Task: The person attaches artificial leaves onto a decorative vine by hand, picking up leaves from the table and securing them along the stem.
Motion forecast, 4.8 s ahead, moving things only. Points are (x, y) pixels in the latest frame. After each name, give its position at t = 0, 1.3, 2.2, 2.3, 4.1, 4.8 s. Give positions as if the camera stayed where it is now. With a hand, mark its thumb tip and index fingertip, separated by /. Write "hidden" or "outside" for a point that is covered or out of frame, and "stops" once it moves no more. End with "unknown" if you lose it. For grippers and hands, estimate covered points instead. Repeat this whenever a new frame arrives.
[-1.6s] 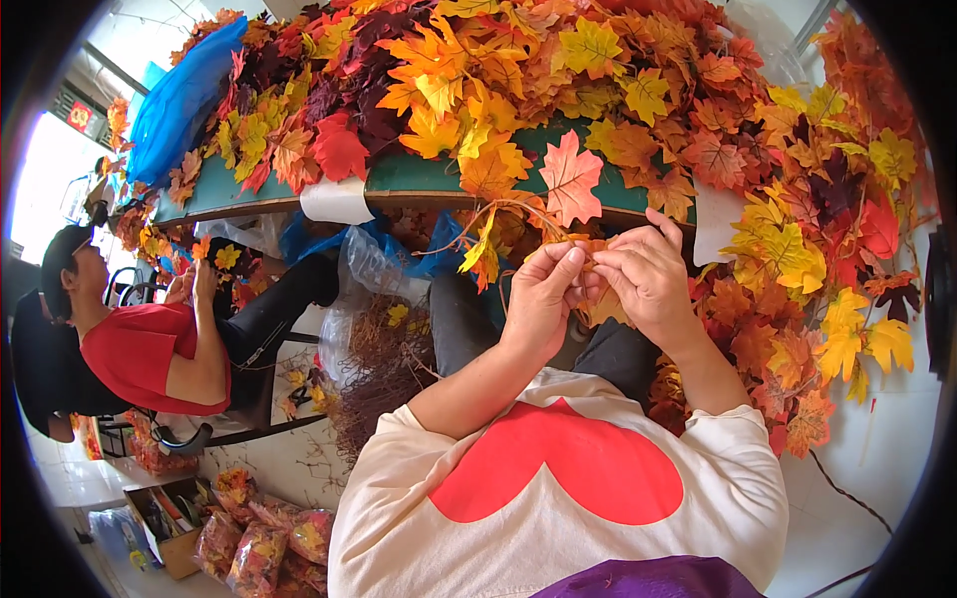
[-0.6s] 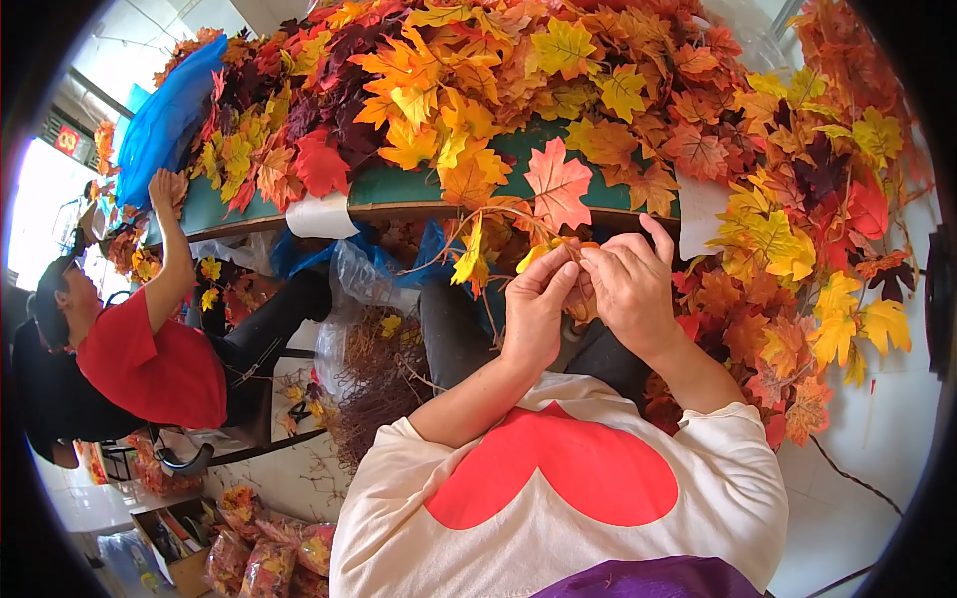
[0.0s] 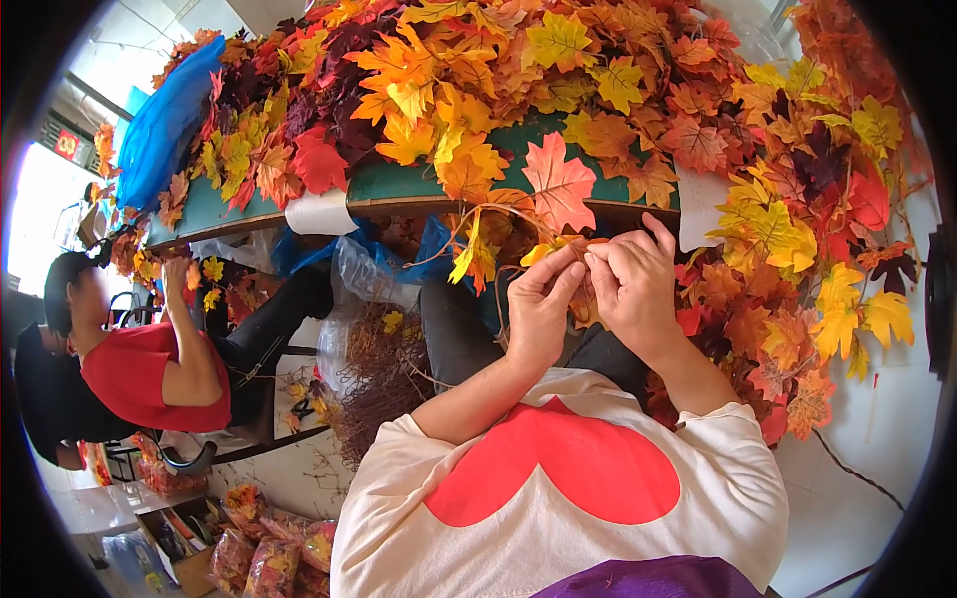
brown vine with autumn leaves: (532, 227) (533, 233) (536, 233) (536, 233) (551, 286) (602, 257)
left hand: (577, 265)/(578, 241) (568, 255)/(580, 249) (570, 258)/(583, 251) (571, 258)/(584, 251) (598, 392)/(599, 390) (567, 240)/(574, 240)
right hand: (595, 256)/(598, 252) (593, 262)/(602, 261) (593, 268)/(599, 267) (594, 268)/(599, 267) (594, 287)/(602, 285) (706, 116)/(713, 119)

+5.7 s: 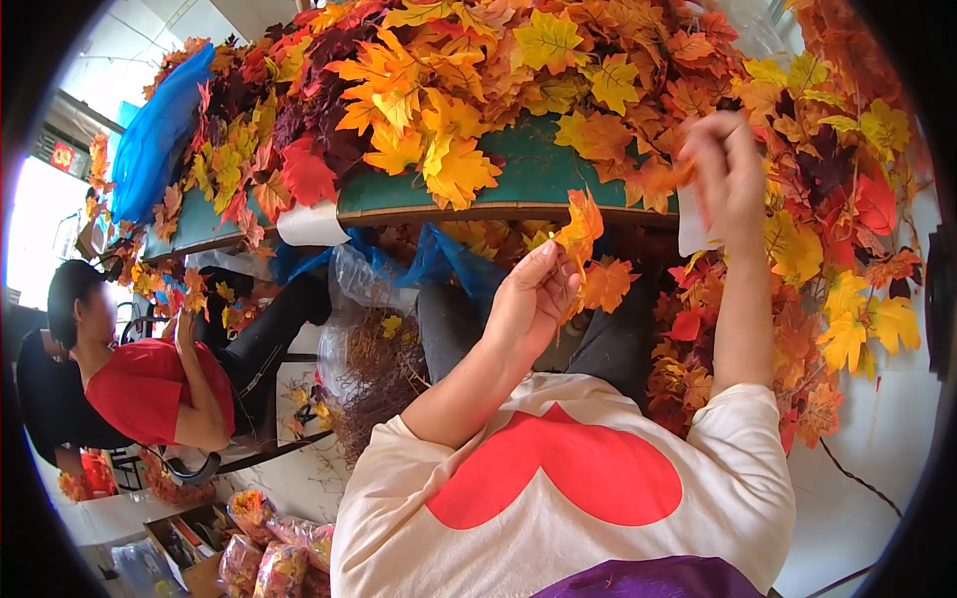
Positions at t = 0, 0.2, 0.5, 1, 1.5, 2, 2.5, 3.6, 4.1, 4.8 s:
brown vine with autumn leaves: (580, 262) (571, 261) (544, 262) (549, 263) (550, 263) (559, 259) (572, 255) (543, 270) (516, 275) (473, 268)
red-orange maple leaf sprig: (668, 173) (589, 330) (591, 315) (592, 319) (593, 323) (595, 328) (588, 320) (588, 303) (571, 305) (513, 265)
left hand: (545, 245)/(555, 242) (549, 253)/(566, 252) (536, 257)/(558, 250) (543, 258)/(565, 251) (548, 261)/(568, 250) (559, 267)/(570, 260) (566, 269)/(574, 250) (572, 312)/(579, 298) (550, 310)/(557, 305) (514, 274)/(518, 270)
right hand: (698, 136)/(696, 133) (577, 290)/(575, 281) (575, 276)/(581, 265) (577, 279)/(589, 264) (582, 281)/(593, 267) (584, 282)/(596, 270) (580, 271)/(596, 265) (575, 252)/(569, 242) (558, 259)/(558, 251) (498, 199)/(485, 184)

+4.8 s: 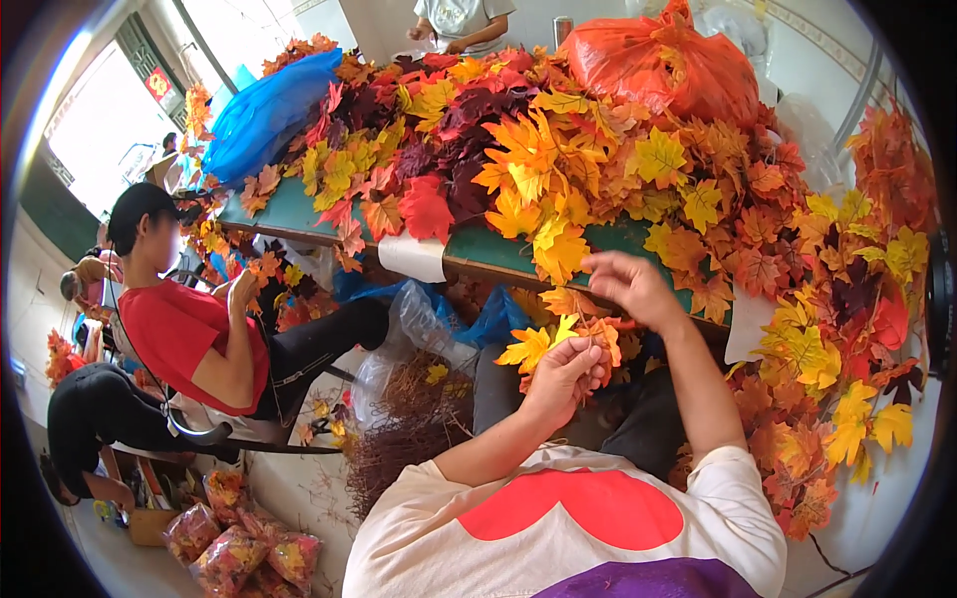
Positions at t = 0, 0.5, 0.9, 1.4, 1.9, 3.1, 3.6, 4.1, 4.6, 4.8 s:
brown vine with autumn leaves: (562, 335) (588, 321) (580, 325) (576, 308) (584, 320) (589, 326) (591, 326) (603, 325) (606, 333) (608, 336)
red-orange maple leaf sprig: (604, 338) (625, 337) (630, 342) (630, 306) (627, 321) (631, 324) (634, 327) (640, 327) (645, 327) hidden
purple and red leaf sprig: hidden (586, 63) (593, 9) (711, 154) (656, 376) (659, 382) (664, 389) hidden hidden hidden
left hand: (595, 348)/(598, 345) (601, 344)/(618, 342) (603, 346)/(615, 349) (608, 312)/(617, 311) (623, 326)/(629, 326) (629, 337)/(633, 336) (640, 344)/(641, 342) (640, 352)/(640, 334) (636, 362)/(639, 336) (636, 361)/(640, 337)
right hand: (597, 282)/(589, 267) (583, 82)/(603, 79) (617, 23)/(615, 27) (711, 150)/(715, 149) (652, 346)/(661, 340) (648, 353)/(657, 345) (655, 356)/(661, 350) (653, 349)/(661, 351) (650, 346)/(658, 348) (655, 338)/(662, 340)

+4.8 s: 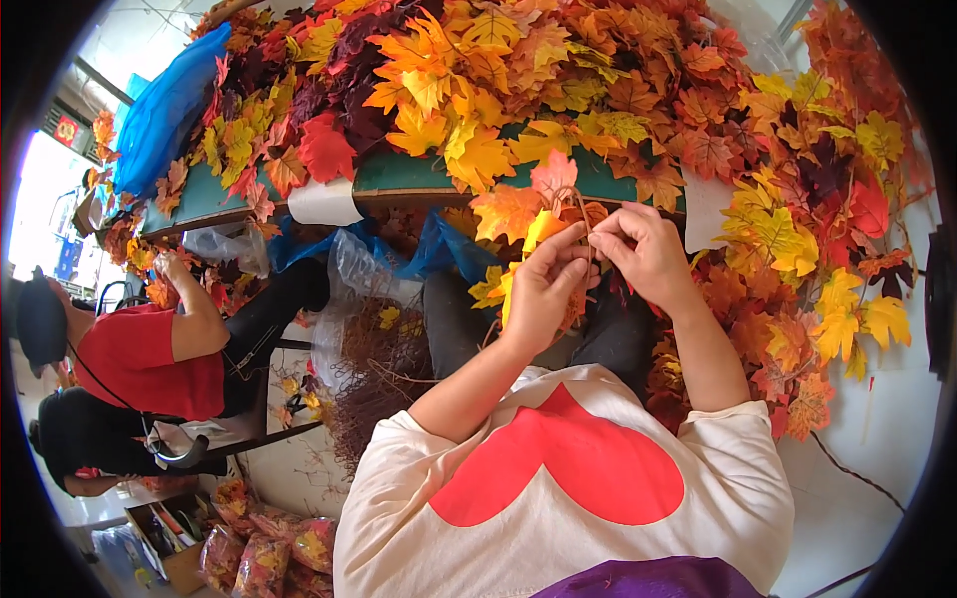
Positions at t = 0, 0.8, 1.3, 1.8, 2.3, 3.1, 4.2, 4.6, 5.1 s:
brown vine with autumn leaves: (546, 239) (538, 253) (519, 226) (509, 221) (511, 212) (536, 216) (528, 215) stops
purple and red leaf sprig: hidden hidden (523, 211) (505, 208) (512, 191) (515, 196) (502, 231) (520, 245) (525, 238)
yellow maple leaf sprig: hidden (626, 127) (626, 127) (612, 77) (651, 88) (600, 281) (593, 284) (590, 291) (588, 291)
left hand: (584, 262)/(584, 235) (560, 277)/(568, 270) (522, 259)/(526, 243) (507, 248)/(519, 235) (518, 231)/(534, 218) (540, 240)/(553, 232) (548, 243)/(559, 231) (559, 247)/(566, 232) (547, 231)/(559, 233)
right hand: (600, 233)/(609, 235) (558, 242)/(557, 219) (604, 128)/(597, 124) (609, 101)/(608, 97) (660, 140)/(648, 125) (581, 256)/(577, 240) (578, 255)/(582, 242) (582, 248)/(589, 242) (574, 244)/(579, 234)

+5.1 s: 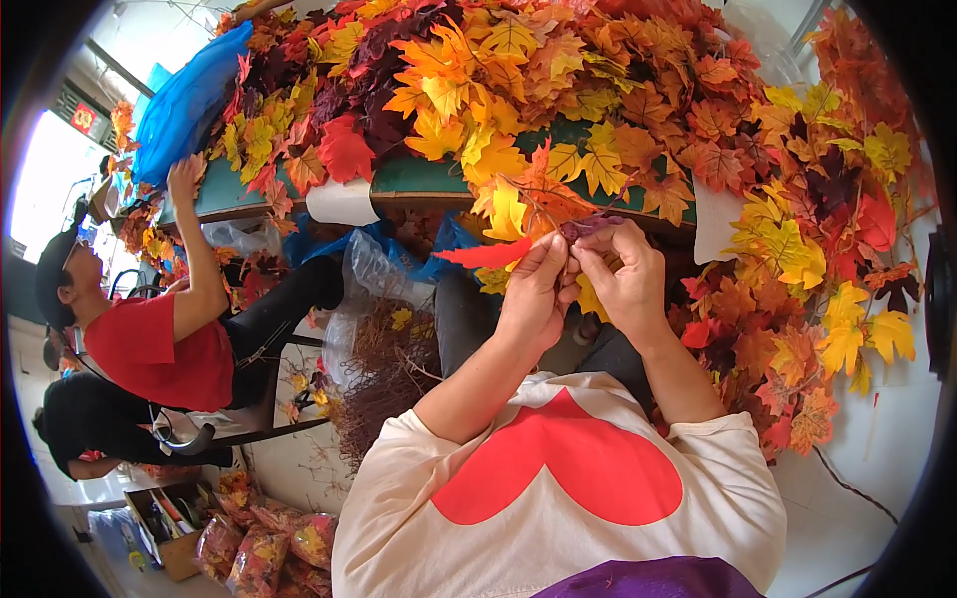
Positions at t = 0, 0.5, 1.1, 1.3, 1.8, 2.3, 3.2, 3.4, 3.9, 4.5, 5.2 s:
brown vine with autumn leaves: (535, 221) (550, 235) (552, 237) (562, 232) (573, 231) (542, 255) (544, 249) (546, 245) (551, 243) (552, 244) (564, 258)
purple and red leaf sprig: (535, 244) (549, 243) (546, 246) (547, 229) (565, 215) (523, 243) (521, 231) (521, 227) (522, 221) (517, 225) (545, 236)
yellow maple leaf sprig: (592, 296) (608, 293) (602, 296) (612, 285) (619, 277) (583, 281) (584, 207) (584, 202) (568, 164) (564, 166) (606, 193)
salmon-orange maple leaf sprig: hidden hidden hidden hidden (718, 123) (718, 123) (709, 116) (721, 121) (614, 326) (605, 330) (606, 333)
left hand: (557, 237)/(568, 240) (578, 253)/(585, 237) (582, 252)/(584, 227) (578, 264)/(576, 232) (583, 311)/(589, 300) (585, 327)/(590, 312) (548, 267)/(554, 255) (556, 259)/(562, 250) (551, 261)/(564, 248) (559, 272)/(569, 259) (568, 297)/(580, 281)
right hand: (583, 251)/(588, 241) (590, 242)/(592, 236) (593, 239)/(598, 231) (601, 230)/(606, 224) (608, 224)/(613, 218) (572, 245)/(570, 237) (724, 123)/(726, 117) (742, 110)/(741, 106) (590, 288)/(587, 268) (582, 287)/(598, 280) (581, 299)/(594, 293)

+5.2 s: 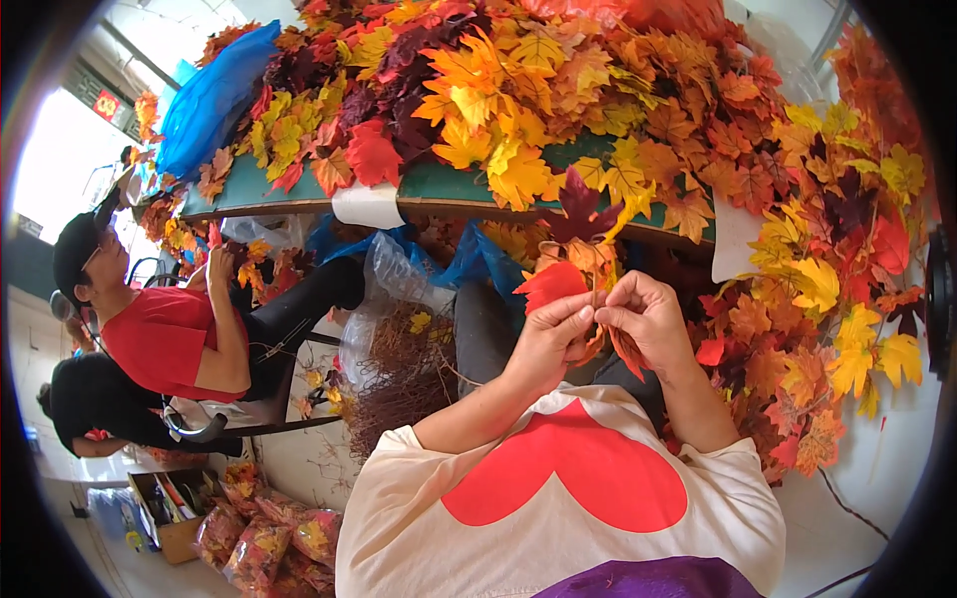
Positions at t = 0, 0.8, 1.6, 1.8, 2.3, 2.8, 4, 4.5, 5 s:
brown vine with autumn leaves: (586, 269) (523, 284) (524, 285) (522, 282) (524, 275) (538, 271) (563, 255) stops
purple and red leaf sprig: (568, 247) (494, 277) (499, 271) (497, 267) (499, 265) (510, 257) (528, 248) (518, 236) (508, 243)
yellow maple leaf sprig: (630, 206) (534, 234) (537, 241) (536, 235) (545, 230) (561, 222) (575, 186) (586, 195) (582, 203)
salmon-orange maple leaf sprig: (624, 344) (535, 326) (533, 308) (530, 304) (540, 291) (562, 284) (619, 232) (641, 261) (633, 253)
bright red maple leaf sprig: (372, 154) (372, 154) (380, 154) (376, 146) outside outside (606, 326) (611, 336) (608, 340)
left hand: (588, 307)/(600, 292) (536, 300)/(545, 293) (542, 295)/(555, 289) (540, 296)/(553, 289) (541, 298)/(554, 291) (546, 291)/(559, 285) (587, 261)/(598, 259) (606, 274)/(608, 278) (607, 279)/(602, 285)
right hand: (601, 309)/(614, 305) (548, 275)/(547, 270) (399, 113)/(404, 118) (395, 106)/(397, 108) outside outside (615, 293)/(621, 286) (620, 310)/(637, 292) (620, 317)/(640, 303)

